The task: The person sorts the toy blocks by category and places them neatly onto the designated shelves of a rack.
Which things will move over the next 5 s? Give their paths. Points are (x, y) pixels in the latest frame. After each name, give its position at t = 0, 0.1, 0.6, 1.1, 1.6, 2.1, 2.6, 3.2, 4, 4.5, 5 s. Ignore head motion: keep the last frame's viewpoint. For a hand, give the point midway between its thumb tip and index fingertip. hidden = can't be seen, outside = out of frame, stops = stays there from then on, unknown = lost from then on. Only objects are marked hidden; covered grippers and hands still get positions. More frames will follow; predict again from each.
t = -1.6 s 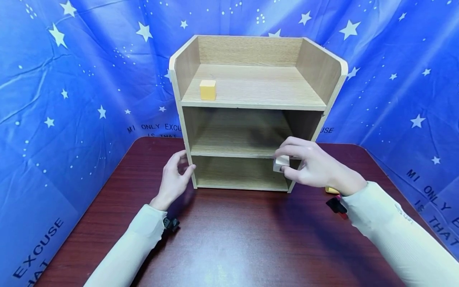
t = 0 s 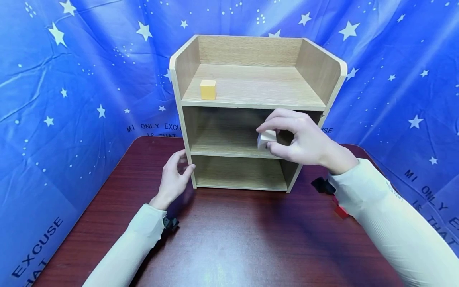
pale wooden cube with a mark: (266, 140) (266, 137) (259, 129) (251, 117) (243, 103) (242, 93) (237, 89) stops
right hand: (268, 137) (267, 134) (260, 125) (252, 111) (244, 97) (242, 88) (239, 81) (237, 84) (237, 85) (237, 83) (242, 81)

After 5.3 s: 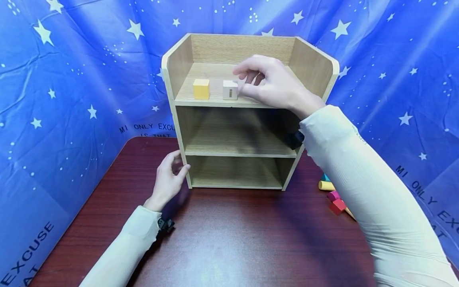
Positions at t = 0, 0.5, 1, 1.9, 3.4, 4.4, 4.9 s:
right hand: (241, 79) (249, 86) (257, 95) (267, 121) (281, 147) (294, 162) (303, 167)

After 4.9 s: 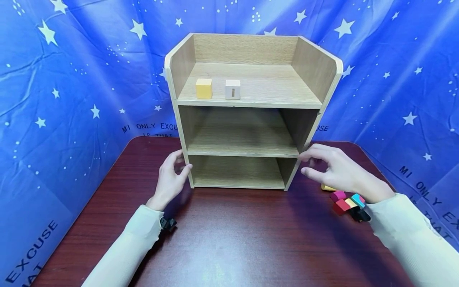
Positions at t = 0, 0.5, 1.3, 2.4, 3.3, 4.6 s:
right hand: (306, 167) (312, 169) (320, 176) (330, 191) (336, 201) (338, 208)

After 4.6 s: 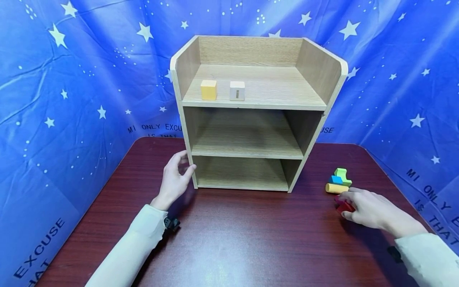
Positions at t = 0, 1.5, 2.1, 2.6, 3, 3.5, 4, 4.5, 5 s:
red cube: (344, 209) (337, 209) (335, 209) (333, 209) (331, 207) (328, 201) (324, 193) (321, 187) (320, 182)
right hand: (343, 210) (337, 209) (335, 208) (335, 208) (333, 205) (331, 199) (327, 192) (324, 186) (324, 180)

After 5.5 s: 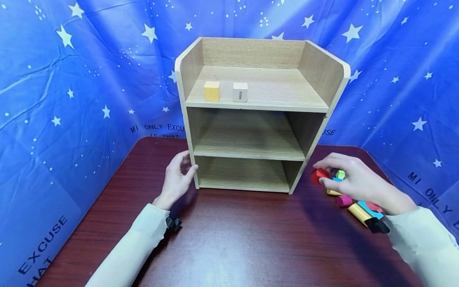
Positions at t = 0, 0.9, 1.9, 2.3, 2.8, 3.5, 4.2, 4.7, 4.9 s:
red cube: (319, 177) (311, 160) (298, 139) (293, 125) (286, 109) (272, 93) (268, 94) stops
right hand: (322, 175) (315, 158) (299, 136) (295, 121) (286, 104) (273, 85) (269, 87) stops

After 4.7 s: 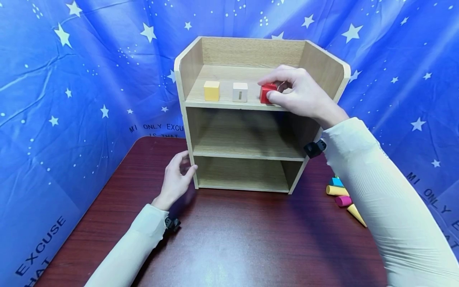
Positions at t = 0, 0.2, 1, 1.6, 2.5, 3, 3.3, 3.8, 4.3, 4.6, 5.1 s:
long yellow cylinder block: (357, 215) (357, 215) (357, 215) (357, 215) (357, 215) (357, 215) (357, 215) (357, 215) (357, 215) (357, 215) (276, 270)
right hand: (269, 88) (268, 87) (272, 83) (282, 85) (295, 99) (301, 109) (303, 122) (295, 151) (281, 191) (267, 221) (262, 254)

